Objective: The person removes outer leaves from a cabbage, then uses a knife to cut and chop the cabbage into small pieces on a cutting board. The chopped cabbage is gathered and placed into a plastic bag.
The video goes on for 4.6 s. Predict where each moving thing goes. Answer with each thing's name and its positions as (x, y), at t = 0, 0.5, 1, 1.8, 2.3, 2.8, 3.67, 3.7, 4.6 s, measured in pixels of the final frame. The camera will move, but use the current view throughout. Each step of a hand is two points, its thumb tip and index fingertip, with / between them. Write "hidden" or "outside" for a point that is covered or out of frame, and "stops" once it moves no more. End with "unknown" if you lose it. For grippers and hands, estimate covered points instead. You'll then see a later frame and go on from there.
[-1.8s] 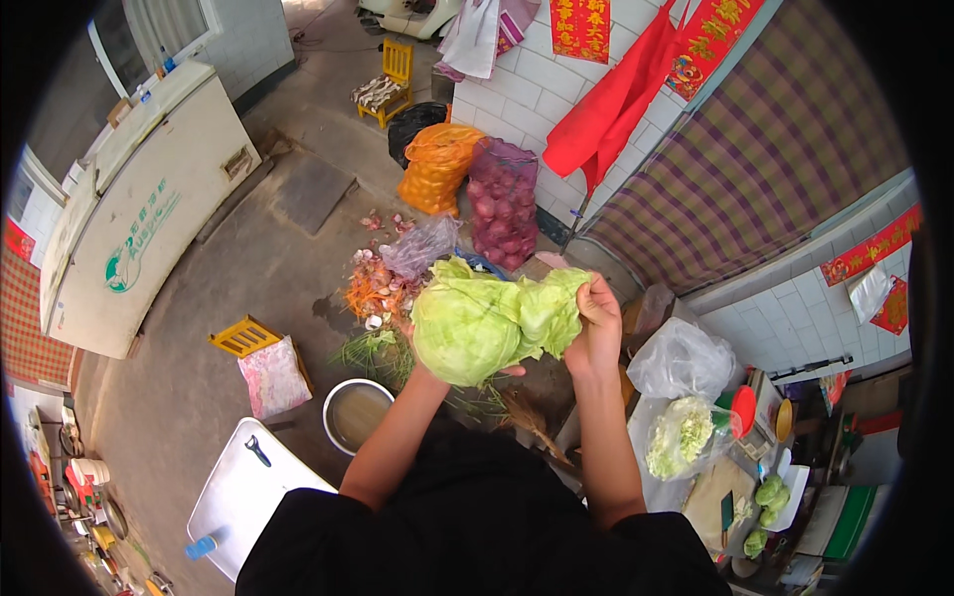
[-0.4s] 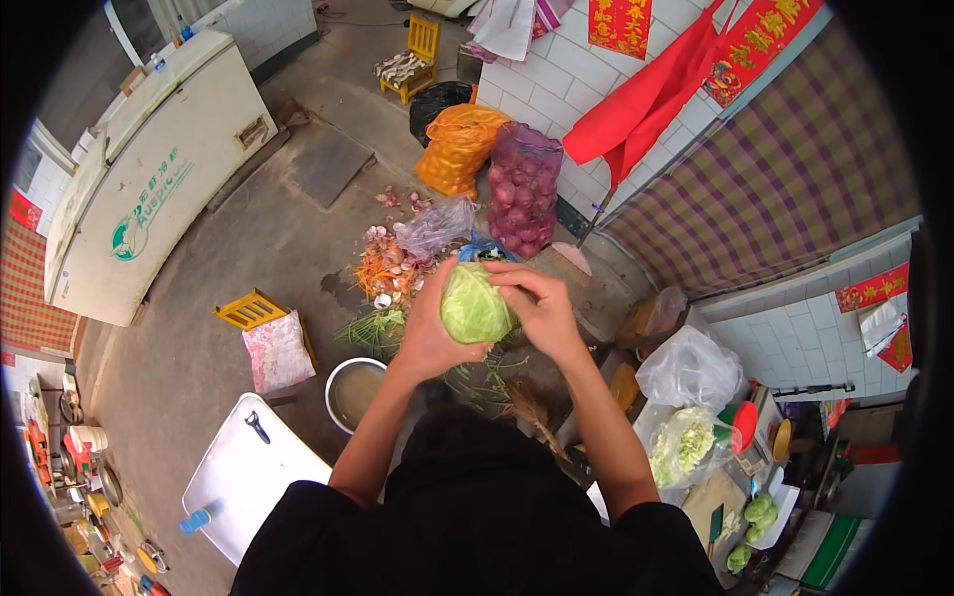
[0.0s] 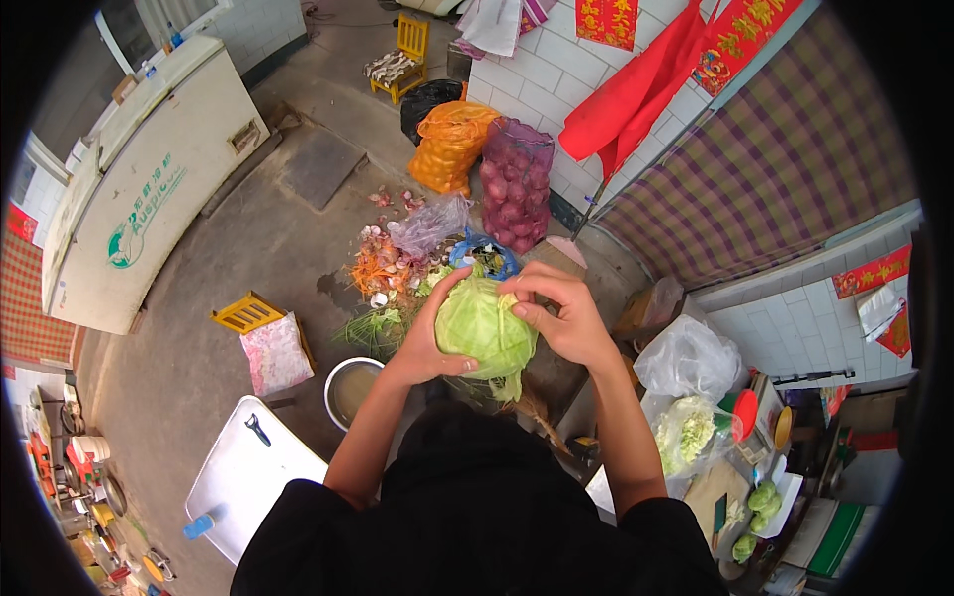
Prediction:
pale green cabbage: (483, 325) (408, 307) (452, 298) (454, 306) (489, 293) (501, 302) (507, 412) (507, 416) (498, 401)
left hand: (478, 365)/(468, 268) (352, 305)/(412, 274) (423, 322)/(427, 264) (444, 355)/(426, 258) (493, 356)/(441, 231) (476, 330)/(459, 247) (472, 354)/(512, 360) (471, 361)/(512, 364) (466, 351)/(497, 365)
right hand: (516, 308)/(513, 302) (588, 269)/(577, 264) (502, 312)/(504, 281) (518, 311)/(517, 283) (552, 298)/(556, 289) (556, 306)/(557, 307) (598, 282)/(592, 273) (598, 284)/(591, 275) (520, 339)/(509, 334)

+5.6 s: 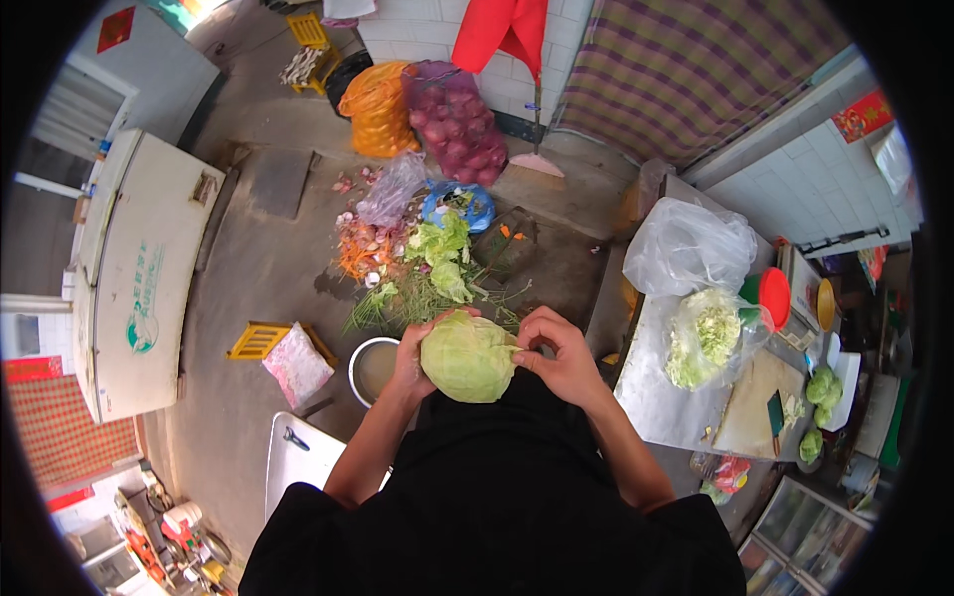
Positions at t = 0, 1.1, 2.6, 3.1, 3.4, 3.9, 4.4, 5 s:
pale green cabbage: (468, 356) (411, 319) (435, 277) (368, 289) (355, 277) (350, 250) (365, 250) (377, 238)
left hand: (426, 318)/(475, 314) (384, 336)/(396, 301) (396, 280)/(416, 250) (328, 302)/(351, 267) (310, 297)/(341, 252) (311, 274)/(336, 232) (317, 274)/(347, 234) (318, 257)/(368, 216)
right hand: (515, 355)/(518, 347) (516, 322)/(529, 325) (460, 321)/(477, 297) (453, 324)/(454, 315) (402, 334)/(431, 325) (384, 278)/(389, 230) (398, 294)/(407, 291) (410, 328)/(394, 315)

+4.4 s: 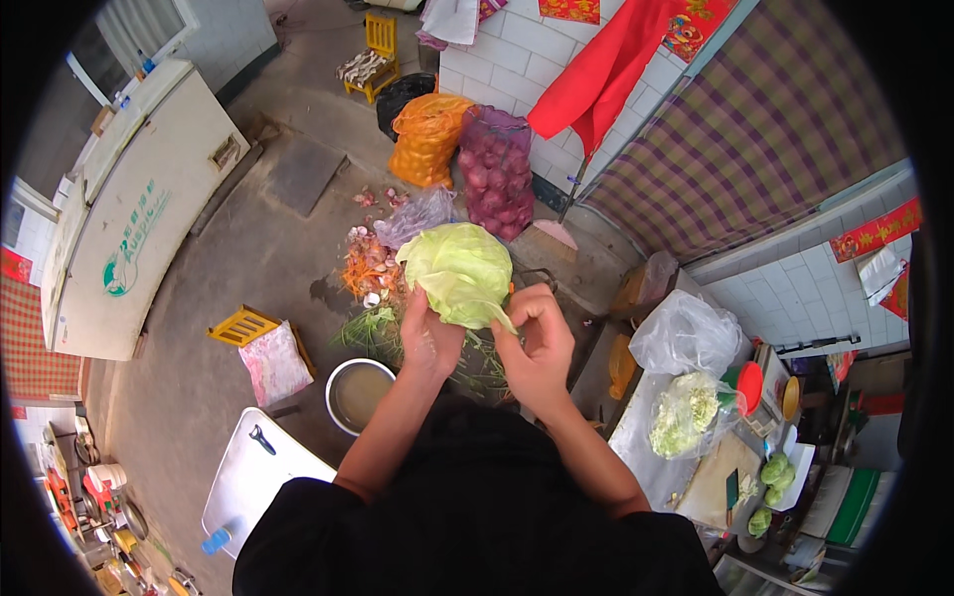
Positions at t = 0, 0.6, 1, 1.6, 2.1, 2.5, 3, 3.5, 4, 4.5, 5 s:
pale green cabbage: (461, 273) (486, 266) (420, 258) (442, 307) (441, 322) (455, 315) (478, 301) (508, 305) (553, 296) (528, 317) (550, 326)
left hand: (411, 281)/(438, 251) (423, 265)/(477, 242) (368, 268)/(434, 231) (360, 311)/(423, 260) (385, 334)/(446, 282) (426, 303)/(486, 280) (432, 286)/(474, 261) (447, 293)/(517, 274) (536, 345)/(473, 232) (540, 364)/(500, 274) (542, 371)/(532, 286)
right hand: (496, 322)/(514, 321) (501, 356)/(496, 341) (540, 372)/(536, 362) (512, 328)/(516, 317) (567, 318)/(573, 290) (561, 342)/(562, 338) (528, 341)/(549, 298) (614, 320)/(610, 314) (613, 303)/(594, 258) (582, 323)/(582, 294) (622, 324)/(618, 325)

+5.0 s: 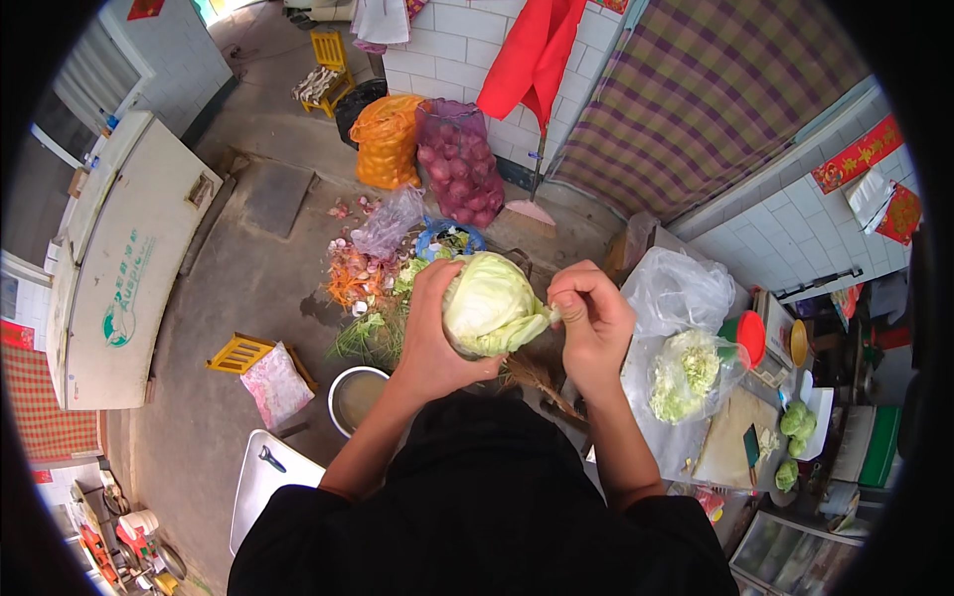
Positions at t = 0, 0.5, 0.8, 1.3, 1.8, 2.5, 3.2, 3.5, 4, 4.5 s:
pale green cabbage: (489, 304) (445, 296) (410, 278) (365, 282) (392, 308) (447, 296) (413, 306) (411, 313) (405, 326) (419, 311)
left hand: (494, 352)/(459, 267) (463, 336)/(412, 266) (425, 315)/(379, 254) (389, 306)/(337, 262) (372, 330)/(370, 288) (432, 325)/(439, 276) (448, 336)/(371, 282) (443, 339)/(370, 285) (359, 362)/(396, 302) (365, 305)/(415, 280)
right hand: (557, 290)/(553, 291) (484, 309)/(486, 283) (465, 324)/(465, 324) (394, 302)/(384, 291) (399, 353)/(401, 269) (482, 325)/(491, 296) (473, 325)/(475, 303) (471, 314)/(470, 305) (494, 286)/(475, 257) (461, 272)/(462, 275)

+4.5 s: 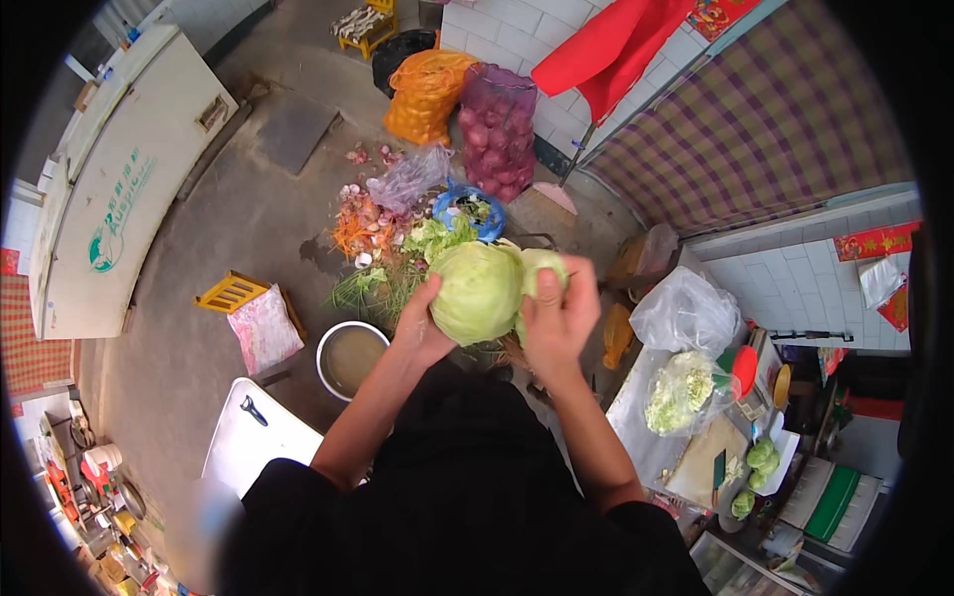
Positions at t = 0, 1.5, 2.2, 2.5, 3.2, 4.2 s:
pale green cabbage: (475, 292) (492, 441) (537, 512) (515, 511) (625, 527) (697, 445)
cleaver with dark blade: (718, 472) (718, 472) (718, 472) (718, 472) (718, 472) (695, 460)
left hand: (421, 277)/(471, 257) (495, 472)/(445, 393) (507, 532)/(520, 460) (476, 520)/(504, 475) (610, 516)/(618, 504) (698, 443)/(699, 426)
right hand: (550, 268)/(546, 269) (548, 404)/(538, 378) (620, 477)/(618, 478) (573, 481)/(564, 462) (640, 522)/(644, 503) (692, 489)/(710, 473)

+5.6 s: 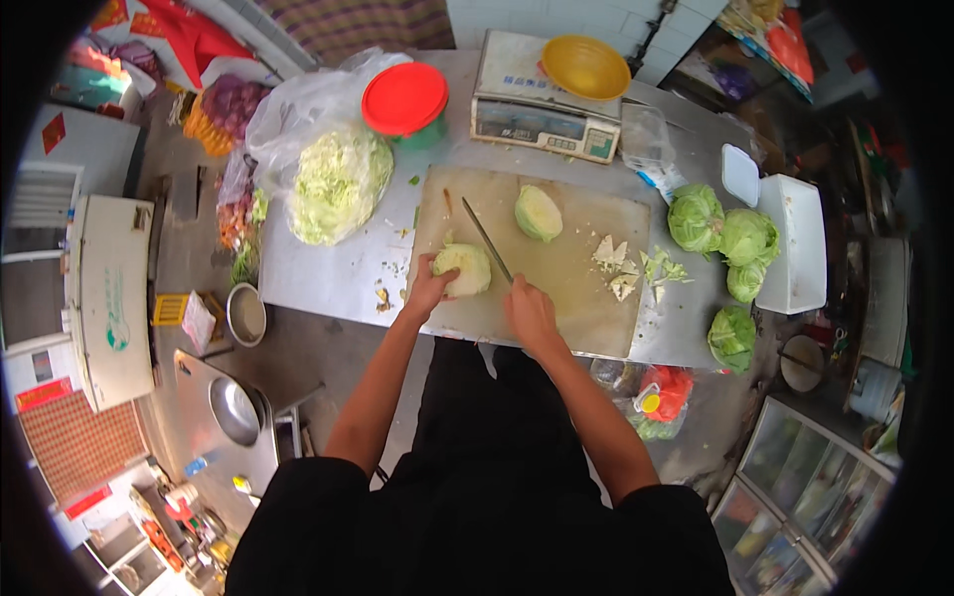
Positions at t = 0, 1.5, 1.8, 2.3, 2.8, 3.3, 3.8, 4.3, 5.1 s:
pale green cabbage: (462, 270) (536, 308) (537, 307) (516, 297) (528, 305) (525, 303) (532, 301) (532, 296) (539, 294)
cleaver with dark blade: (489, 243) (553, 332) (550, 314) (578, 311) (548, 320) (536, 311) (534, 298) (530, 306) (526, 295)
left hand: (452, 271)/(437, 259) (535, 315)/(528, 294) (535, 310)/(525, 282) (514, 307)/(504, 279) (513, 316)/(524, 299) (502, 314)/(519, 301) (510, 309)/(523, 301) stops
right hand: (509, 295)/(517, 291) (573, 382)/(577, 380) (570, 357)/(571, 356) (599, 355)/(600, 356) (577, 365)/(576, 365) (567, 356)/(566, 354) (562, 343)/(560, 341) (558, 354)/(557, 353) (551, 343)/(549, 341)

